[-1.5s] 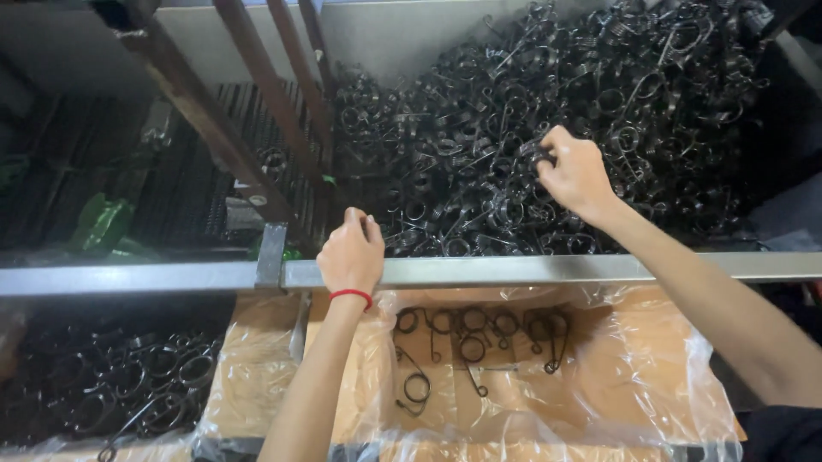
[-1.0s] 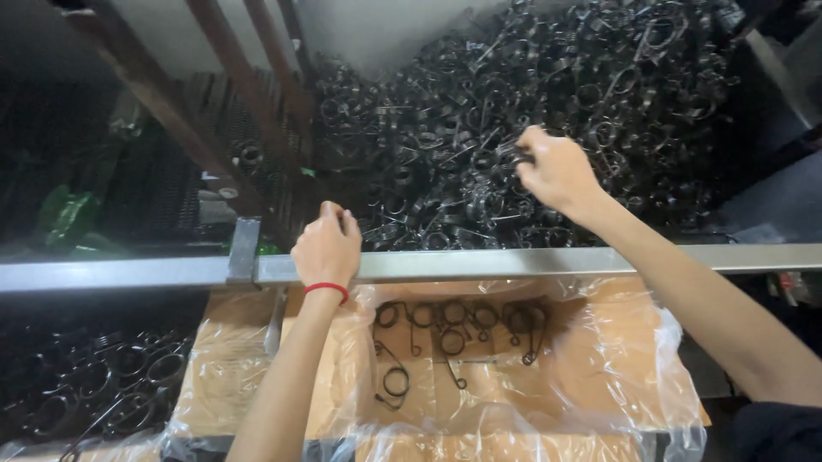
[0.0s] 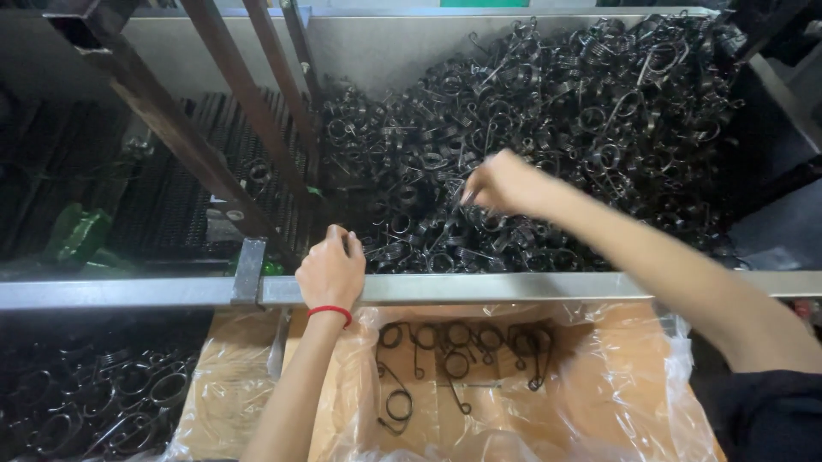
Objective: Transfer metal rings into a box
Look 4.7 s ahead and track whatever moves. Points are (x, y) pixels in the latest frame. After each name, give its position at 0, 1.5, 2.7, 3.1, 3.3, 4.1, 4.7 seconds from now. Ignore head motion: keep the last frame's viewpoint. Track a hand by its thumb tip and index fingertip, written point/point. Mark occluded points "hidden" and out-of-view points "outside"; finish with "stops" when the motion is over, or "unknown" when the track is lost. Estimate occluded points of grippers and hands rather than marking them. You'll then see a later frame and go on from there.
black coiled metal spring: (473, 195) (512, 393) (533, 407) stops
black coiled metal spring: hidden hidden hidden hidden (473, 245) (541, 148) (535, 246)
tangled black metal springs: hidden hidden hidden hidden hidden (496, 225) (494, 290)
left hand: (351, 237)/(347, 244) (358, 240)/(354, 247) (359, 240)/(354, 247) (357, 240)/(355, 249) (357, 242)/(355, 252) (360, 245)/(357, 256) (517, 343)/(502, 300)
right hand: (481, 200)/(470, 203) (512, 404)/(516, 393) (486, 280)/(473, 272) (466, 265)/(477, 258) (469, 261)/(476, 254) (554, 124)/(561, 134) (555, 212)/(541, 228)

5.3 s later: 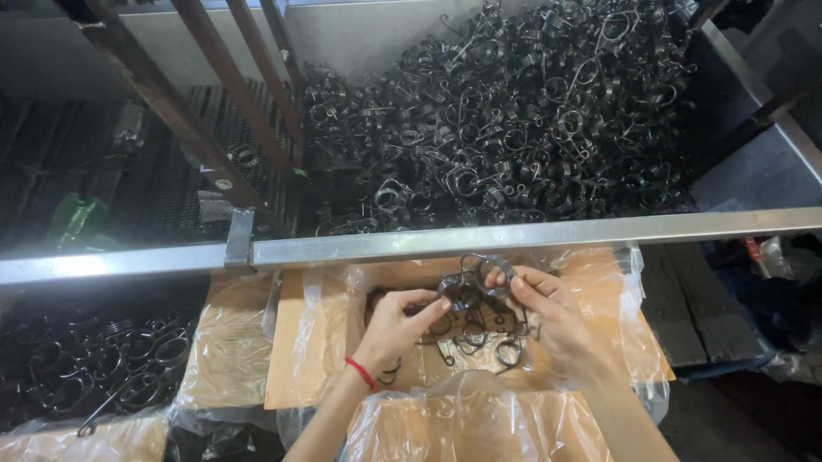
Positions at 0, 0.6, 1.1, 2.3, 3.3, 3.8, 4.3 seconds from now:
black coiled metal spring: (493, 275) (449, 324) (418, 355) stops
tangled black metal springs: (459, 291) (400, 298) (397, 292) (361, 294) (343, 216) (349, 217) (352, 217)
left hand: (446, 305)/(446, 299) (398, 307)/(392, 310) (391, 301)/(391, 303) (382, 293)/(363, 284) (345, 205)/(342, 188) (352, 210)/(346, 193) (353, 212)/(348, 195)
right hand: (510, 280)/(496, 281) (462, 340)/(461, 338) (437, 333)/(433, 334) (448, 333)/(441, 331) (535, 334)/(535, 339) (531, 340)/(522, 344) (524, 352)/(516, 351)

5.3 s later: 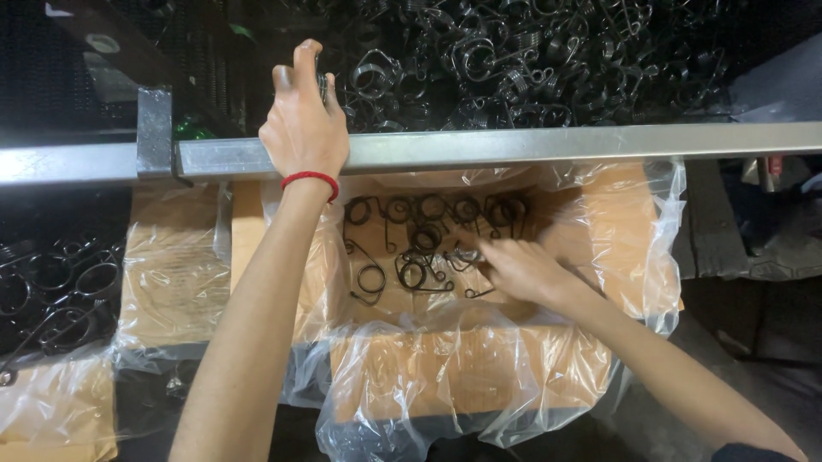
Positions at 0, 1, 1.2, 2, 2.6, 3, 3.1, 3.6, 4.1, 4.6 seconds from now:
tangled black metal springs: (321, 87) (368, 51) (371, 8) outside outside outside (362, 59) (379, 78) (399, 100) (459, 272)
left hand: (325, 81)/(317, 53) (337, 40)/(354, 43) (309, 16)/outside (275, 48)/(283, 67) (282, 52)/(297, 92) (278, 53)/(297, 99) (277, 51)/(297, 101) (277, 48)/(300, 95) (254, 59)/(284, 92) (216, 52)/(264, 87)
right hand: (507, 269)/(477, 245) (362, 88)/(367, 55) (395, 23)/(388, 10) outside outside outside/(428, 6) (371, 62)/(374, 65) (359, 91)/(364, 91) (417, 104)/(416, 97) (475, 264)/(481, 260)

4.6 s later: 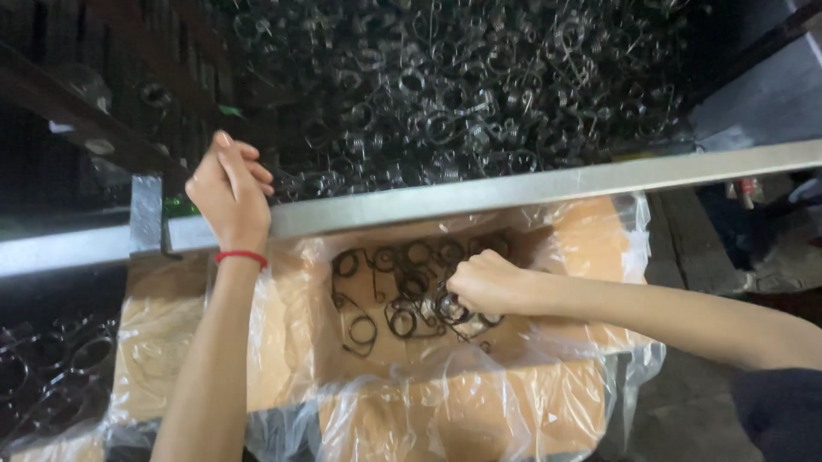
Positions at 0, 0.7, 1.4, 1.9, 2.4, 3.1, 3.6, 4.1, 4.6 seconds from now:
tangled black metal springs: (452, 305) (461, 309) (465, 343) stops
black coiled metal spring: hidden hidden hidden hidden hidden (312, 32) (335, 20) hidden hidden
left hand: (216, 134)/(259, 157) (223, 133)/(263, 163) (250, 144)/(276, 170) (266, 157)/(282, 187) (268, 154)/(284, 185) (275, 159)/(295, 196) (286, 170)/(294, 201) (285, 166)/(300, 199) (242, 166)/(256, 153)
right hand: (466, 296)/(472, 291) (468, 310)/(474, 309) (448, 288)/(451, 295) (343, 160)/(332, 135) (339, 153)/(303, 125) (314, 32)/(312, 40) (369, 32)/(338, 16) (370, 173)/(370, 161) (299, 193)/(307, 181)

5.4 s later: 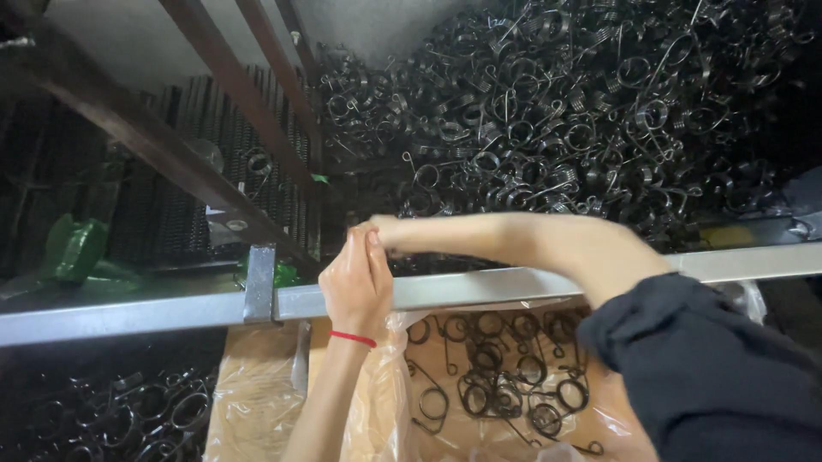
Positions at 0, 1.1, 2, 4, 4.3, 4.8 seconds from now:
bunch of black metal springs: hidden (577, 252) (539, 369) (538, 376) stops
black coiled metal spring: hidden hidden hidden (598, 35) (585, 358) (451, 419)
left hand: (372, 236)/(376, 233) (377, 228)/(366, 253) (386, 226)/(379, 259) (388, 221)/(379, 246) (391, 226)/(380, 248) (390, 218)/(385, 235)
right hand: (375, 250)/(381, 242) (590, 203)/(575, 231) (562, 342)/(557, 349) (590, 28)/(591, 23) (600, 392)/(588, 382) (465, 440)/(465, 433)

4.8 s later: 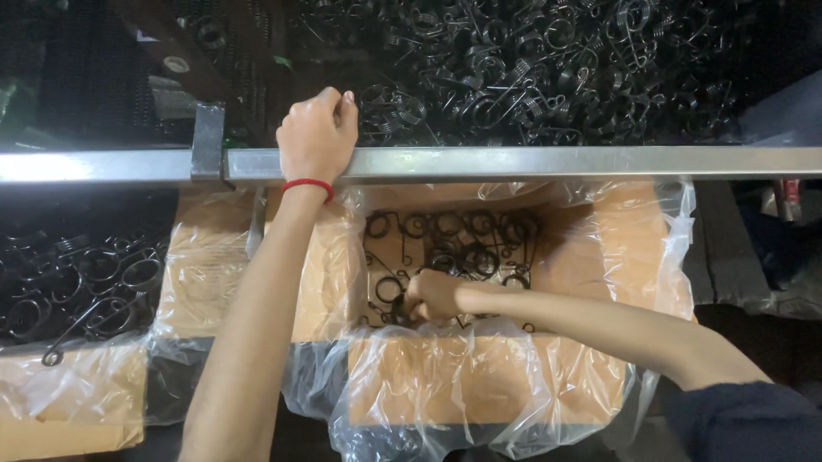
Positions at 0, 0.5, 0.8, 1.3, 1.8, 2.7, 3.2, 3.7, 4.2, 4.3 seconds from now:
black coiled metal spring: hidden hidden (460, 262) (473, 213) (531, 275) hidden hidden (551, 291) hidden hidden
right hand: (414, 324)/(414, 319) (430, 270)/(419, 264) (478, 271)/(482, 264) (477, 220)/(491, 224) (530, 281)/(543, 278) (465, 269)/(462, 268) (466, 262)/(470, 265) (513, 236)/(520, 240) (499, 13)/(493, 4) (475, 8)/outside

